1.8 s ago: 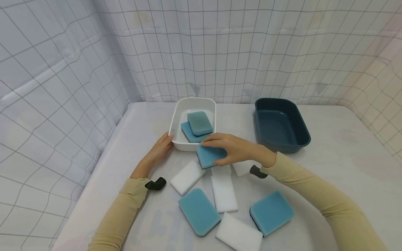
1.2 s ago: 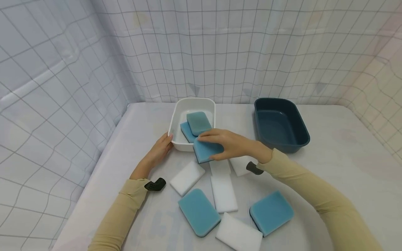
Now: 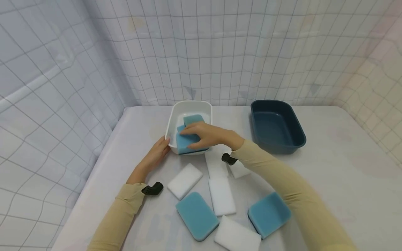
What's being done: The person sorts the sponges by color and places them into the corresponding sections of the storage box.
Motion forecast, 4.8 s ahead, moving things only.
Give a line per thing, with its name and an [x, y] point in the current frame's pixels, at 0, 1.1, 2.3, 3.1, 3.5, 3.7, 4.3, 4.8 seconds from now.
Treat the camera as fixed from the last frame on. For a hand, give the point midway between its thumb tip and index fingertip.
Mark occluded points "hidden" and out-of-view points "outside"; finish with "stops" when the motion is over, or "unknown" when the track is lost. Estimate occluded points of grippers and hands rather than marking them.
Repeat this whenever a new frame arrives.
right hand: [177, 141] [177, 132] [183, 136] [190, 146] [195, 152] [197, 153] [202, 154] [208, 157]

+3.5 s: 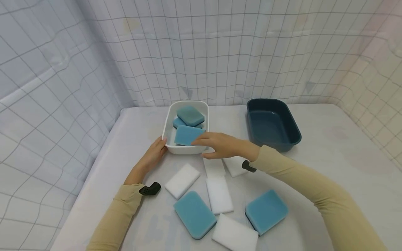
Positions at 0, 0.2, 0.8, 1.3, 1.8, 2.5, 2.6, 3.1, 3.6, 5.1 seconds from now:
right hand: [192, 151] [193, 152] [199, 154] [205, 156] [211, 160] [220, 165] [221, 165] [229, 169] [233, 174] [245, 194]

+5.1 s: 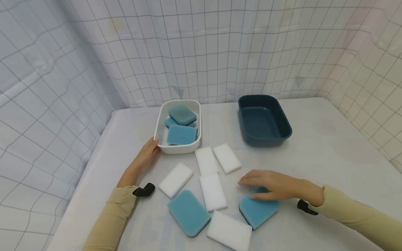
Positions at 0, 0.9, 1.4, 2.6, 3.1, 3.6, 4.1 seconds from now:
blue sponge: [259, 207] [260, 207] [261, 207] [252, 184] [246, 176] [241, 170] [236, 165]
right hand: [238, 191] [249, 207] [250, 207] [242, 182] [236, 176] [232, 170] [227, 165]

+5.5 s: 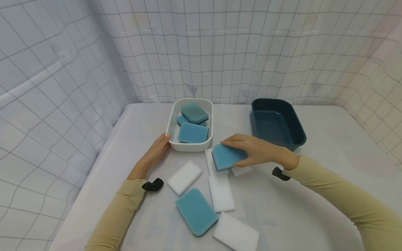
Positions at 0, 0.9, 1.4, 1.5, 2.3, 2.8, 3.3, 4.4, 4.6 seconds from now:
blue sponge: [229, 155] [218, 147] [208, 140] [208, 140] [200, 135] [196, 131] stops
right hand: [222, 155] [210, 147] [201, 140] [200, 139] [193, 134] [188, 130] [181, 130] [188, 131] [188, 134]

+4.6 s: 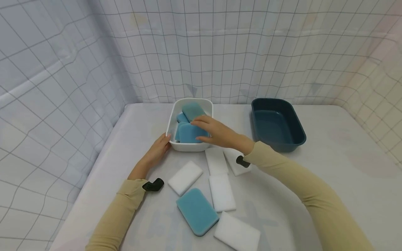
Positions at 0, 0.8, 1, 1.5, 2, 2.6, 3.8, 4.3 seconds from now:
right hand: [188, 133] [189, 141] [189, 146] [190, 154] [188, 164] [187, 175] [186, 201] [188, 211]

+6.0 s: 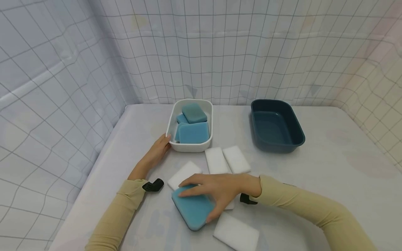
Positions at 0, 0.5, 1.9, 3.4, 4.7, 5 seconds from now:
blue sponge: [193, 207] [190, 192] [197, 145] [202, 127] [204, 117] [204, 116]
right hand: [186, 207] [184, 193] [190, 147] [194, 128] [196, 117] [197, 116]

